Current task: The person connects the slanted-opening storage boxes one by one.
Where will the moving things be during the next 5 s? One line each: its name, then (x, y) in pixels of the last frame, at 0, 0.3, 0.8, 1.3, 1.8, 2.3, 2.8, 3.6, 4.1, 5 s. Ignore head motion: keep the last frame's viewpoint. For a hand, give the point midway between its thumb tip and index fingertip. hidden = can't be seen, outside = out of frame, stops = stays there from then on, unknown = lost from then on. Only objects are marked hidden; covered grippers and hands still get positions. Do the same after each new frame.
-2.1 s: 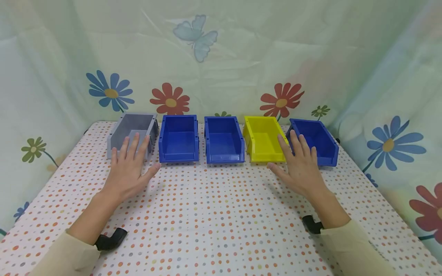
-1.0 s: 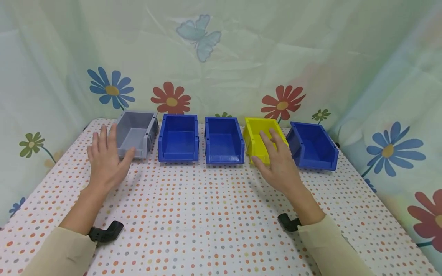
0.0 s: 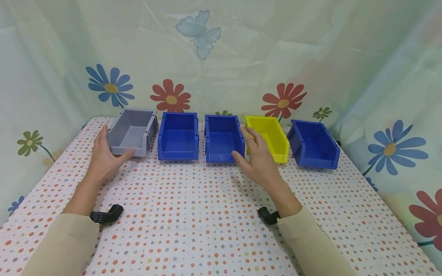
blue storage box: (178, 136) (178, 136) (178, 136) (178, 136) (178, 136) (178, 136) (179, 132) (175, 123) stops
right hand: (246, 140) (240, 141) (223, 140) (205, 136) (199, 136) (200, 133) (205, 131) (204, 124) (203, 124) (200, 120)

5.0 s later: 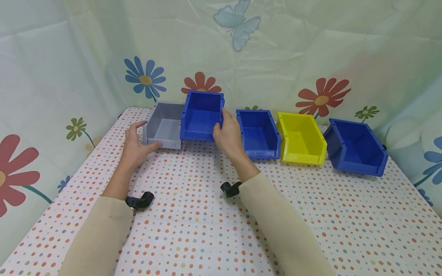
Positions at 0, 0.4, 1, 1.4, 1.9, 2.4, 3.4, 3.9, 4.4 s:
blue storage box: (202, 116) (202, 117) (203, 115) (203, 115) (203, 116) (204, 117) (203, 122) stops
right hand: (230, 115) (229, 114) (199, 119) (188, 123) (189, 122) (188, 125) (189, 129) (189, 132) (190, 133)

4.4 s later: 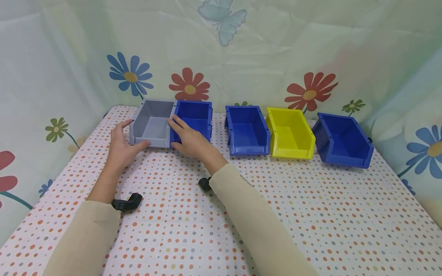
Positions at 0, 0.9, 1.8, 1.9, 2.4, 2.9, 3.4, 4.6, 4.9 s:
right hand: (178, 131) (179, 133) (199, 131) (201, 132) (214, 132) (228, 131) (249, 127) (268, 128) (268, 130)

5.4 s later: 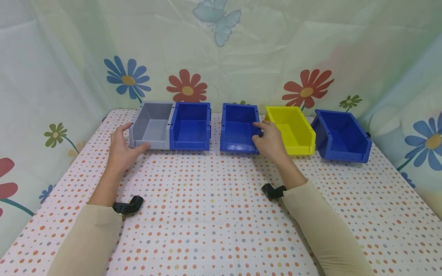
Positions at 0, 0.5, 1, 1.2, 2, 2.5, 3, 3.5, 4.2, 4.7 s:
blue storage box: (240, 128) (239, 128) (237, 125) (236, 123) (232, 116) (231, 117) stops
right hand: (265, 129) (263, 129) (262, 127) (262, 125) (259, 120) (258, 117) (258, 112) (244, 109) (218, 121) (217, 124)

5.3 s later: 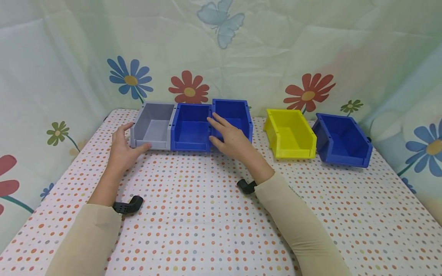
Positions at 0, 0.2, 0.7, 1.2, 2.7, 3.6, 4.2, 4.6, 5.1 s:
right hand: (218, 128) (218, 130) (218, 137) (219, 129) (258, 121) (292, 116) (307, 118) (310, 122) (313, 127)

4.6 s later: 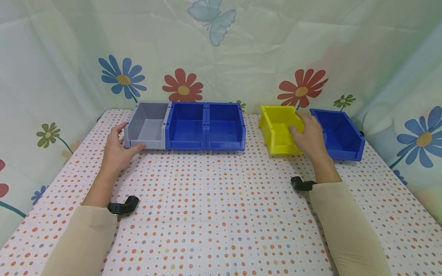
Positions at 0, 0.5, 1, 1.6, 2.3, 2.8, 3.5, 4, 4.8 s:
yellow storage box: (283, 130) (280, 129) (279, 130) (276, 131) (273, 126) (272, 118) (267, 117) stops
right hand: (304, 118) (307, 123) (305, 125) (301, 126) (300, 120) (298, 114) (295, 113) (293, 111) (290, 107)

